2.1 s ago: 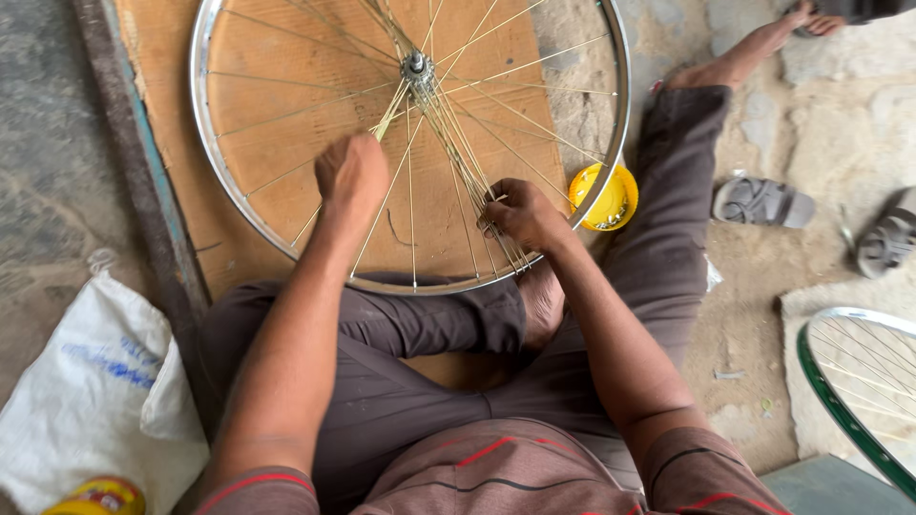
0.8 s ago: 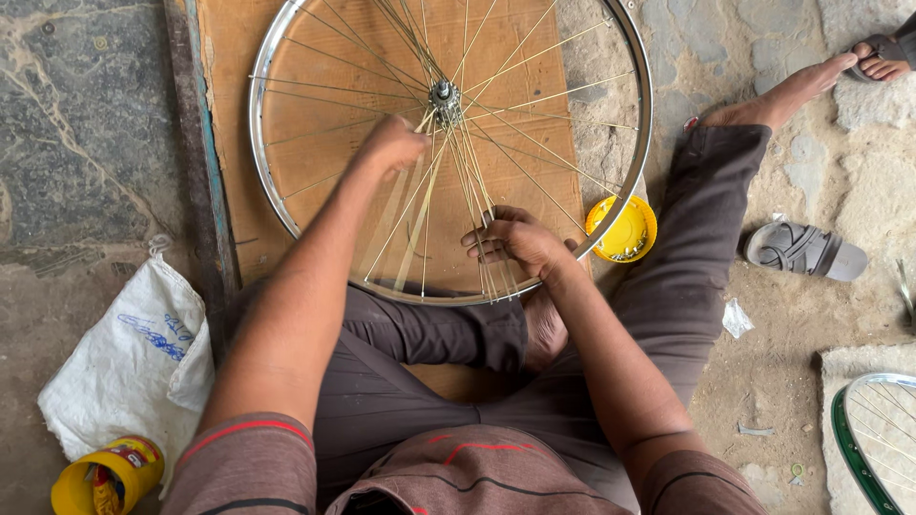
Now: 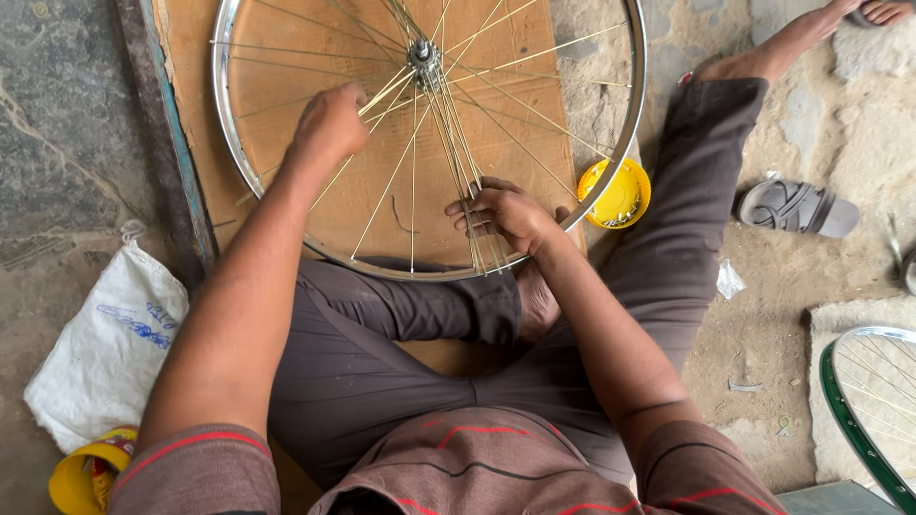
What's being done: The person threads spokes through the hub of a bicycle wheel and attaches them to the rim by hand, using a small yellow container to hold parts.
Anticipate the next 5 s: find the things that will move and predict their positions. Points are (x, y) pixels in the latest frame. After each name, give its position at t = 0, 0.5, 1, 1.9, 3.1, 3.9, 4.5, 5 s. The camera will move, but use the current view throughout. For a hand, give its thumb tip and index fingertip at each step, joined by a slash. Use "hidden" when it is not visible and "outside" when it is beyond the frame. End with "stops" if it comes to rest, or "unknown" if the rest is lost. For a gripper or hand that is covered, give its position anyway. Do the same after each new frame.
bicycle wheel with loose brass-coloured spokes: (425, 61) (424, 46) (428, 45) (430, 44) (415, 38) (422, 78) (410, 86) (410, 91)
left hand: (354, 124)/(360, 101) (465, 145)/(469, 149) (476, 118)/(472, 125) (478, 117)/(468, 120) (479, 118)/(478, 127) (402, 138)/(391, 125) (370, 131)/(359, 92) (510, 135)/(524, 131)
right hand: (474, 199)/(464, 194) (458, 226)/(465, 226) (527, 50)/(520, 43) (440, 11)/(454, 24) (555, 182)/(536, 171) (590, 94)/(529, 123) (557, 132)/(538, 129) (512, 218)/(506, 214)

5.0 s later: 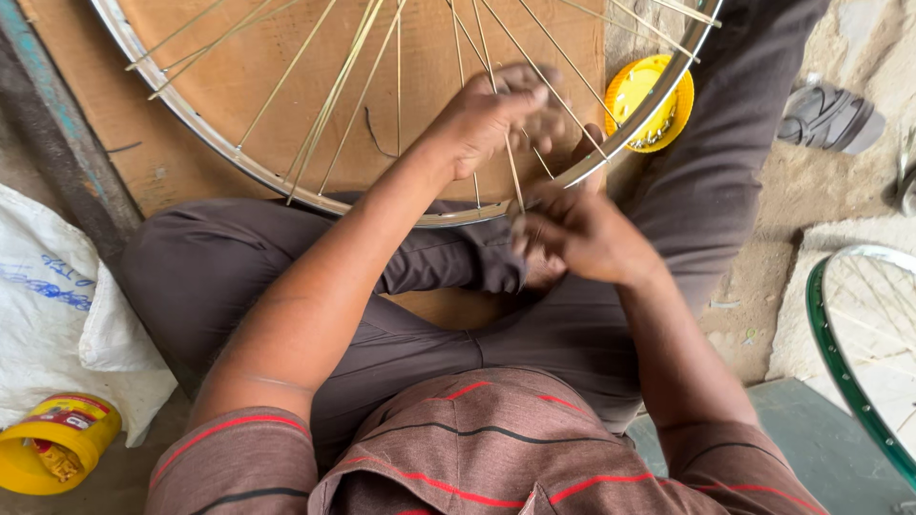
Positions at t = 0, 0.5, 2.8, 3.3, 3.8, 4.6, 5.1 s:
bicycle wheel with loose brass-coloured spokes: (408, 7) (358, 50) (341, 57) outside outside outside outside
left hand: (544, 92)/(558, 83) (533, 82)/(533, 96) (513, 80)/(508, 92) (568, 150)/(570, 143) (564, 149)/(559, 151) (561, 170)/(561, 155) (560, 172)/(557, 158)
right hand: (538, 207)/(528, 198) (596, 149)/(588, 120) (667, 111)/(655, 127) (620, 117)/(628, 108) (651, 127)/(653, 125) (574, 183)/(589, 180) (571, 188)/(584, 182)

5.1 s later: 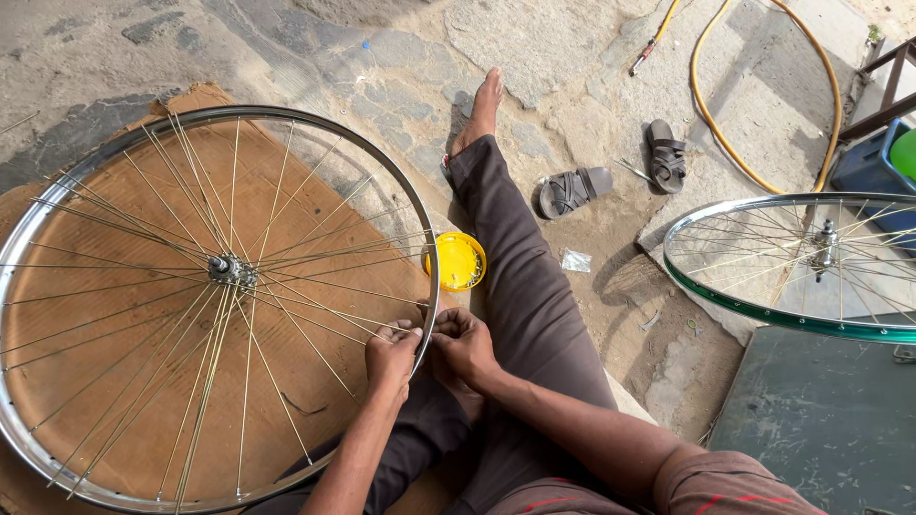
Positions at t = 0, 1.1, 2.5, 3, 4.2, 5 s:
left hand: (419, 330)/(412, 323) (421, 326)/(418, 346) (419, 328)/(419, 343) (419, 329)/(421, 337) (396, 370)/(397, 381) (397, 355)/(402, 365)
right hand: (431, 335)/(434, 325) (433, 341)/(432, 331) (455, 281)/(457, 276) (457, 277)/(458, 273) (447, 339)/(441, 335) (403, 378)/(415, 380)

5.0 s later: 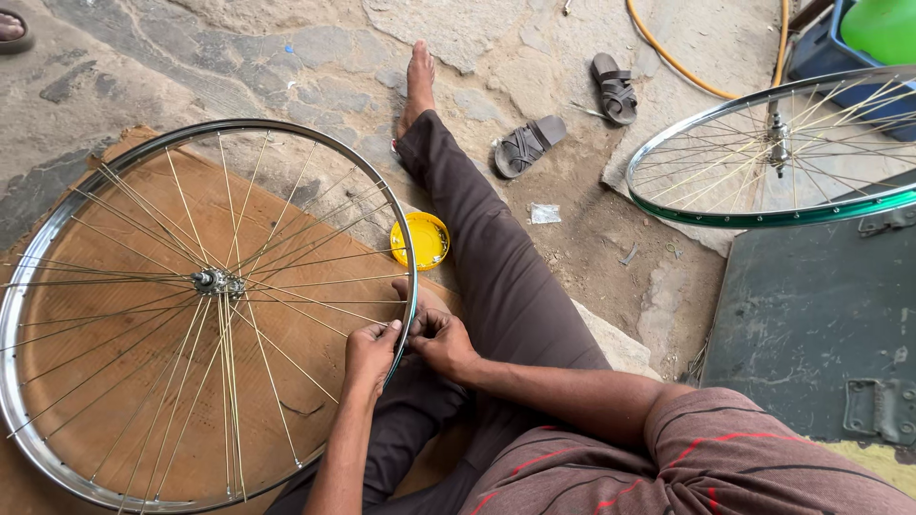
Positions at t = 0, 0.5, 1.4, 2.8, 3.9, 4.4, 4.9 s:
bicycle wheel with loose brass-coloured spokes: (219, 283) (218, 286) (215, 283) (213, 285) (219, 290) (230, 281) (242, 277)
right hand: (406, 339)/(417, 337) (405, 340)/(417, 338) (405, 340)/(408, 332) (405, 342)/(411, 339) (407, 347)/(410, 340) (513, 130)/(520, 103) unknown

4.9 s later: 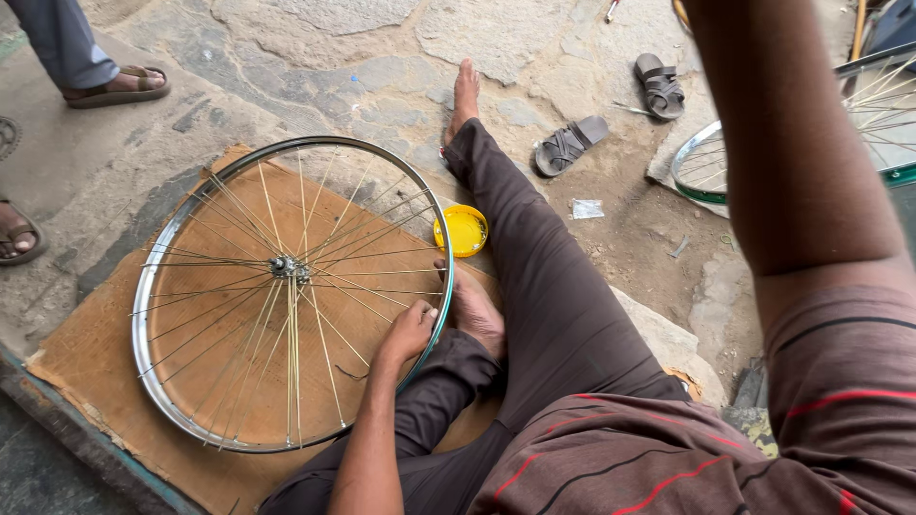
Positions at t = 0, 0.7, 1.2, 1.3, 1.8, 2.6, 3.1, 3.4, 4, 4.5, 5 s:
bicycle wheel with loose brass-coloured spokes: (289, 269) (277, 264) (249, 274) (262, 274) (268, 275) (275, 269) (266, 273) (265, 274) (265, 274) (246, 278) (253, 275)
left hand: (432, 311)/(426, 317) (417, 325)/(415, 324) (418, 326)/(415, 326) (420, 325)/(416, 325) (418, 329)/(415, 333) (418, 325)/(415, 327) (414, 319)/(408, 332) (414, 320)/(406, 334) (411, 322)/(405, 333) (400, 325)/(395, 333) (403, 325)/(399, 335)

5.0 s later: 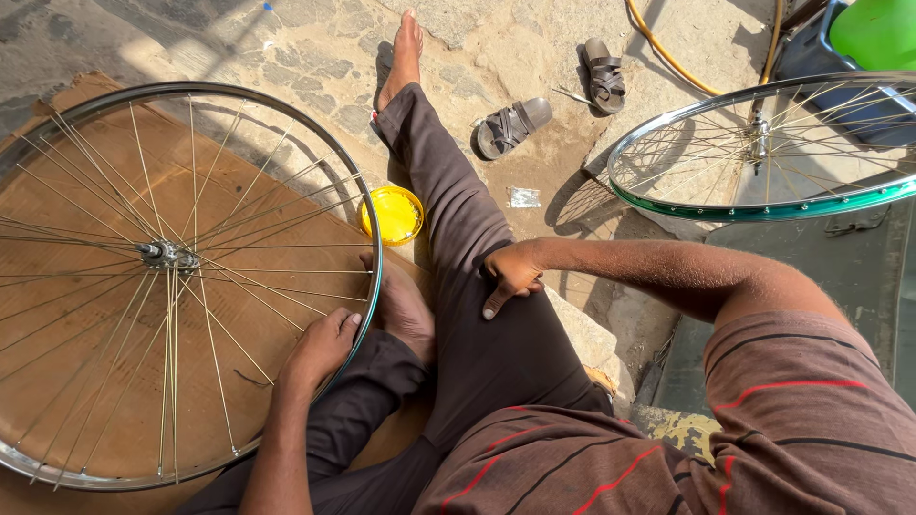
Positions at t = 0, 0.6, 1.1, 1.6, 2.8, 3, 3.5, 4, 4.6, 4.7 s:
bicycle wheel with loose brass-coloured spokes: (169, 257) (171, 263) (171, 258) (165, 272) (169, 273) (187, 269) (187, 269) (187, 269) (166, 267) (172, 265)
left hand: (354, 316)/(350, 326) (356, 317)/(350, 326) (178, 389)/(149, 387) (354, 334)/(354, 323) (355, 346)/(352, 332) (333, 315)/(334, 294) unknown
right hand: (490, 321)/(532, 295) (483, 316)/(527, 295) (491, 322)/(535, 304) (488, 324)/(529, 307) (483, 324)/(529, 305) (484, 319)/(525, 305) (486, 300)/(525, 299) (491, 286)/(523, 296) (493, 292)/(525, 296) (495, 296)/(530, 296)

